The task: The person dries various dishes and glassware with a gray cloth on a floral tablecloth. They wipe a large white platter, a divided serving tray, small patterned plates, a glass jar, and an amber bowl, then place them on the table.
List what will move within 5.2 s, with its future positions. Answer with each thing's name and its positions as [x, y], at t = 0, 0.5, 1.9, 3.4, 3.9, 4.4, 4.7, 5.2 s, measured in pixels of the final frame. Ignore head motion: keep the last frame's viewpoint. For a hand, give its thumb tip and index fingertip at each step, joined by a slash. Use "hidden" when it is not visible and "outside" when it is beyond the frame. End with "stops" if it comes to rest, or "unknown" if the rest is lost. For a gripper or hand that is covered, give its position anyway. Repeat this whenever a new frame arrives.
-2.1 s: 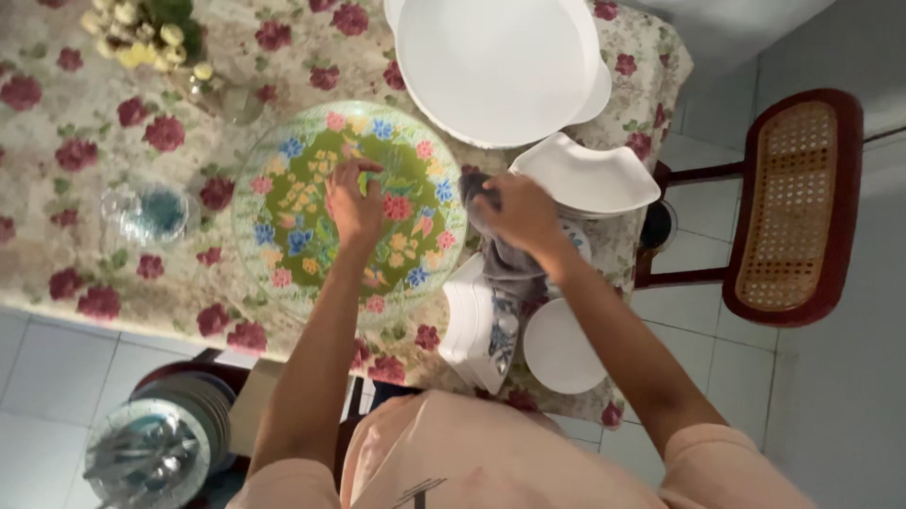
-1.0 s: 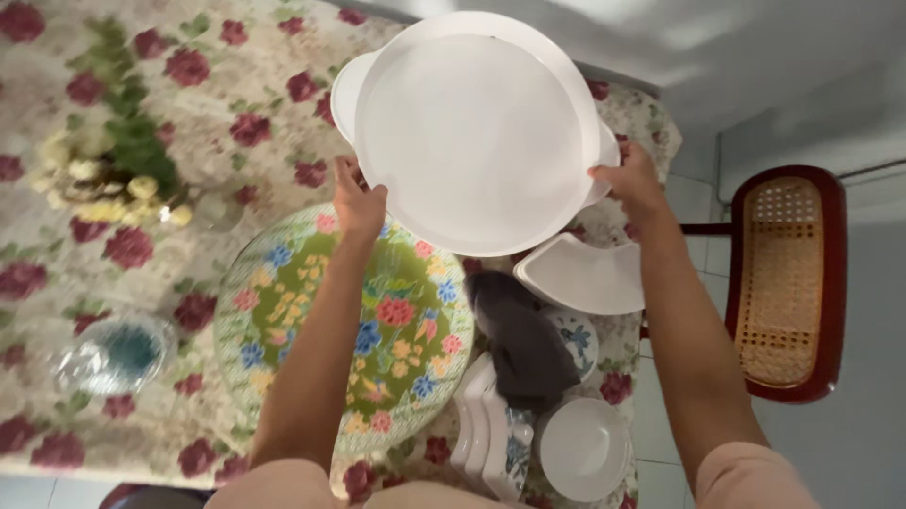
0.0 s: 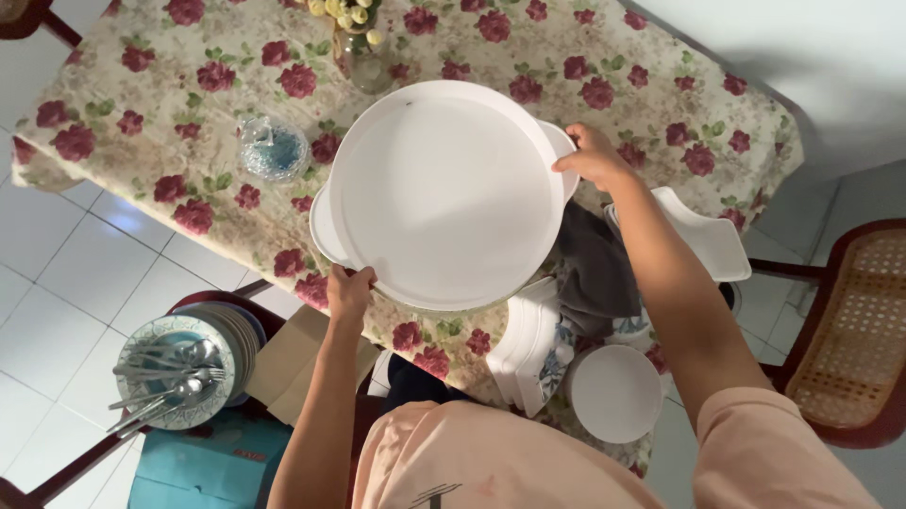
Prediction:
large white round tray with handles: [444, 195] [439, 203] [454, 220] [460, 156] [469, 117] [464, 103] [459, 102] [469, 101]
glass vase with yellow flowers: [357, 35] [357, 35] outside outside stops
left hand: [372, 274]/[358, 273] [377, 279]/[350, 260] outside [386, 96]/[370, 80] [413, 37]/[406, 29] [393, 140]/[346, 130] [363, 126]/[348, 107] [442, 142]/[434, 106]
right hand: [555, 167]/[565, 130] [549, 177]/[561, 141] [513, 147]/[528, 146] [560, 151]/[559, 144] [567, 141]/[575, 136] [562, 144]/[589, 128] [550, 155]/[579, 145] [708, 198]/[719, 191]

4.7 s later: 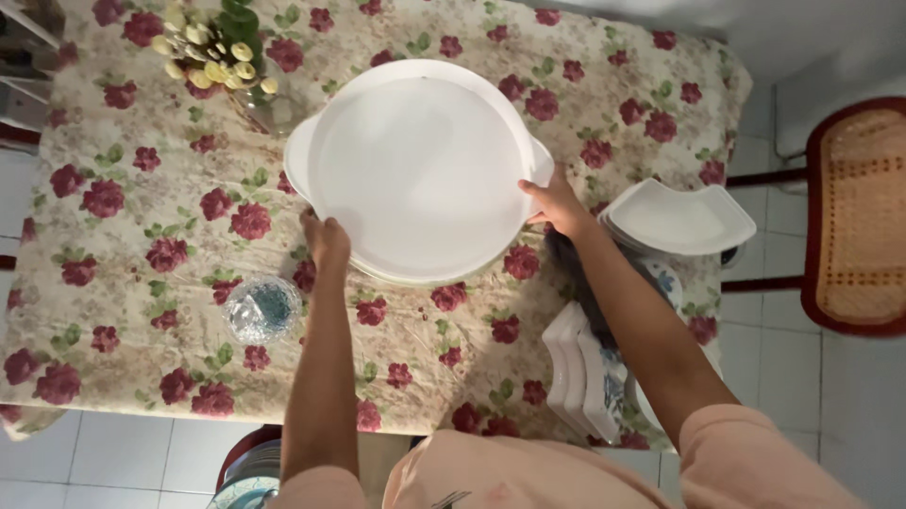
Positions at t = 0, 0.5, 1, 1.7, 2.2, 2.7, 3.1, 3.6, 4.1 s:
white curved dish: [679, 219] [679, 219] [679, 212] [680, 175] [457, 210] [450, 234] [449, 236] [449, 236] [449, 223]
white curved dish: hidden [650, 239] [652, 238] [643, 208] [445, 237] [448, 254] [448, 255] [451, 256] [449, 236]
white curved dish: hidden [646, 245] [652, 245] [647, 216] [447, 246] [449, 264] [449, 266] [427, 258] [427, 258]
left hand: [330, 220]/[309, 207] [418, 216]/[399, 186] [601, 199]/[578, 189] [562, 152]/[540, 160] [363, 202]/[361, 207] [378, 219]/[368, 229] [381, 218]/[371, 229] [380, 219]/[368, 231] [372, 206]/[371, 217]
right hand: [522, 184]/[544, 163] [687, 173]/[694, 163] [758, 197]/[715, 205] [771, 144]/[719, 164] [519, 159]/[503, 178] [508, 195]/[506, 218] [505, 197]/[505, 217] [506, 198]/[505, 216] [514, 188]/[515, 215]

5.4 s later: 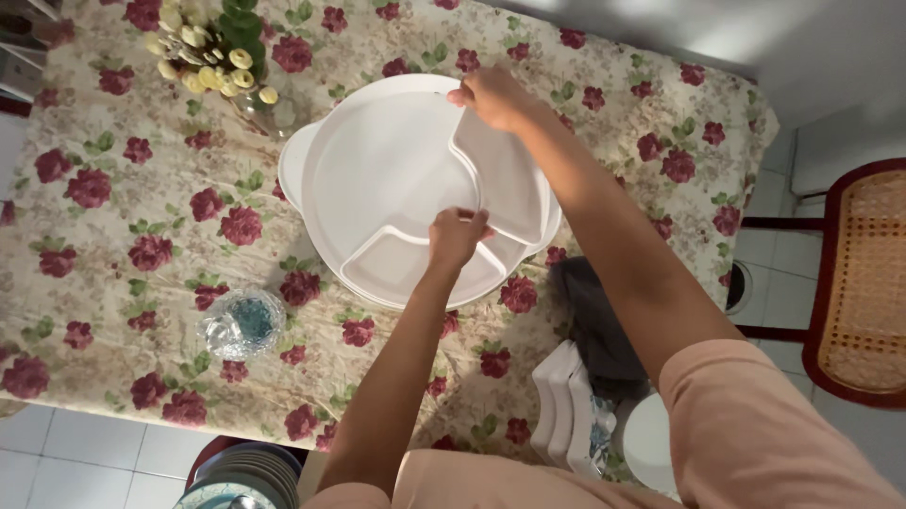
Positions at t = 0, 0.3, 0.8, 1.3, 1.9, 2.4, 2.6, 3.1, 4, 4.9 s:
white curved dish: [505, 177] [500, 185] [501, 176] [514, 183] [378, 95] [382, 128] [388, 132] [413, 105] stops
white curved dish: [508, 198] [503, 201] [506, 225] [503, 211] stops
white round bowl: [650, 441] [650, 441] [650, 441] [650, 441] [650, 441] [650, 441] [650, 441] [650, 441] [650, 441] [683, 452]
left hand: [482, 210]/[478, 220] [476, 212]/[472, 211] [476, 224]/[471, 211] [454, 199]/[460, 168] [300, 125]/[316, 117] [334, 147]/[321, 131] [340, 149]/[327, 131] [359, 157]/[341, 135] [543, 320]/[552, 311] [648, 395]/[654, 384]
right hand: [449, 93]/[470, 100] [452, 107]/[471, 114] [460, 181]/[526, 113] [483, 195]/[545, 122] [404, 142]/[355, 42] [410, 164]/[343, 96] [414, 165]/[354, 95] [408, 141]/[413, 66] [671, 300]/[690, 279] [716, 419]/[711, 408]

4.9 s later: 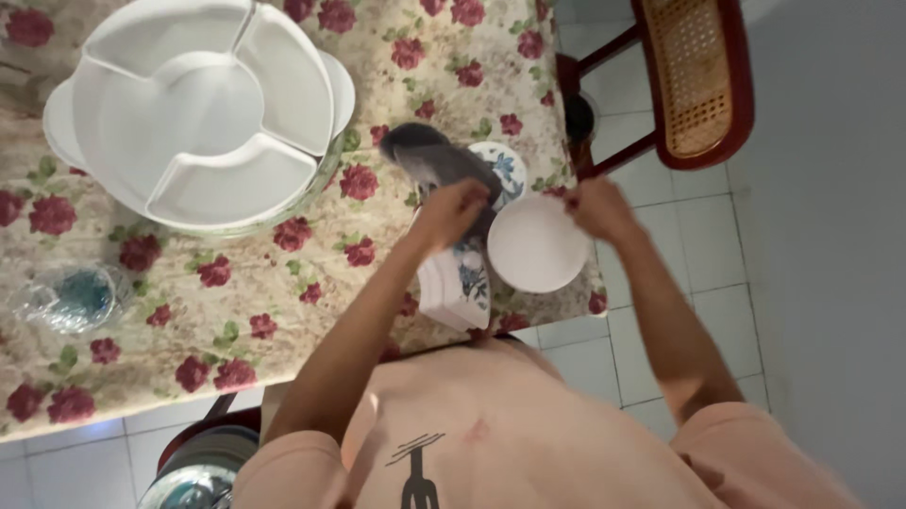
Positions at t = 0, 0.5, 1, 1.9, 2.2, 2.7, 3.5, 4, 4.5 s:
gray cloth: [439, 167] [439, 167] [439, 167] [439, 167] [439, 167] [450, 181] [432, 187] [412, 179] [412, 179]
white round bowl: [538, 243] [326, 118] [193, 102] [219, 116] [213, 120] [213, 120] [213, 120] [213, 120] hidden
round lid with blue flowers: [500, 171] [500, 171] [500, 171] [500, 171] [495, 171] [488, 170] [452, 89] [197, 107] [186, 120]
left hand: [482, 205]/[486, 195] [257, 158]/[256, 145] [142, 146]/[152, 138] [185, 147]/[173, 136] [200, 133]/[182, 107] [443, 190]/[461, 163] [388, 173]/[388, 152] [185, 162]/[166, 144] [204, 172]/[184, 146]
right hand: [571, 211]/[567, 205] [389, 89]/[390, 78] [251, 79]/[261, 94] [260, 100]/[270, 100] [363, 75]/[362, 74] [499, 196]/[492, 171] [461, 100]/[460, 76] [222, 116]/[206, 91] [222, 126]/[200, 103]

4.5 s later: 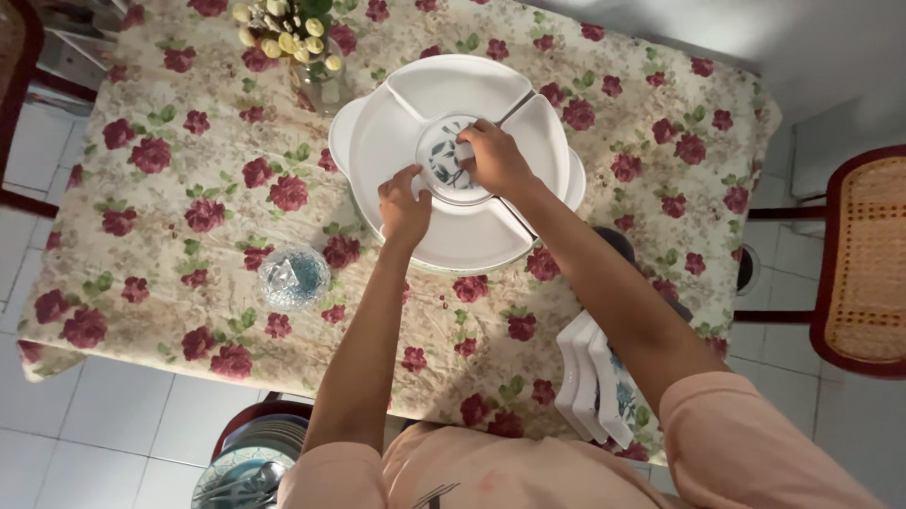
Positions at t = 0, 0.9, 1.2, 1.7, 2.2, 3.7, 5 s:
round lid with blue flowers: [456, 158] [449, 139] stops
curved lid with blue flowers: [617, 385] [608, 381] [596, 365] [569, 368] [564, 357] [542, 143] [514, 132]
curved lid with blue flowers: [590, 382] [584, 385] [578, 371] [559, 372] [557, 363] [460, 187] [446, 123]
curved lid with blue flowers: [572, 378] [568, 386] [566, 378] [553, 378] [554, 371] [464, 203] [450, 162]
left hand: [423, 194]/[418, 167] [565, 344]/[537, 322] [571, 342]/[538, 330] [558, 344]/[525, 332] [567, 338]/[525, 327] [426, 165]/[440, 177] [414, 124]/[427, 143]
right hand: [465, 167]/[460, 142] [631, 382]/[635, 361] [604, 371]/[618, 339] [572, 370]/[586, 355] [570, 360]/[570, 353] [547, 146]/[564, 128] [447, 132]/[456, 113]

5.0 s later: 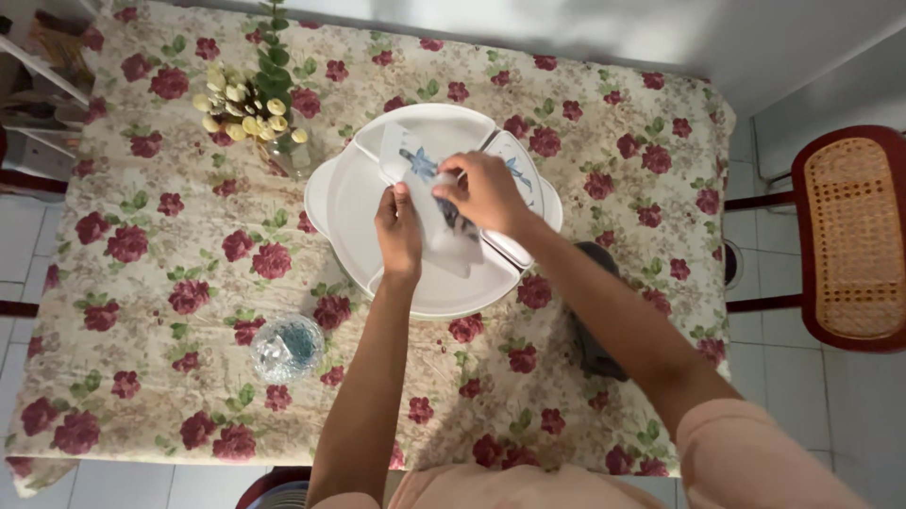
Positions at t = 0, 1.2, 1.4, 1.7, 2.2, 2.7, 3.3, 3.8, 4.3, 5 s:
curved lid with blue flowers: [432, 184] [421, 117] stops
curved lid with blue flowers: [442, 226] [388, 220] [400, 247] [423, 261] [420, 266] [432, 262] stops
cut-glass jar with blue contents: [287, 348] [287, 348] [287, 348] [287, 348] [287, 348] [287, 348] [279, 328] [331, 194] [354, 188] [352, 182]
left hand: [399, 186]/[414, 201] [353, 197]/[360, 195] [368, 201]/[387, 202] [372, 231]/[375, 223] [374, 266]/[370, 249] [348, 269]/[345, 253] [253, 324]/[257, 314] [313, 193]/[311, 188] [334, 179]/[343, 189] [327, 209]/[302, 197]
right hand: [434, 191]/[440, 170] [401, 173]/[383, 159] [419, 236]/[396, 222] [437, 269]/[438, 248] [426, 272]/[431, 252] [398, 282]/[404, 256] [299, 363]/[261, 296] [345, 227]/[316, 153] [365, 222]/[346, 151] [433, 188]/[439, 152]

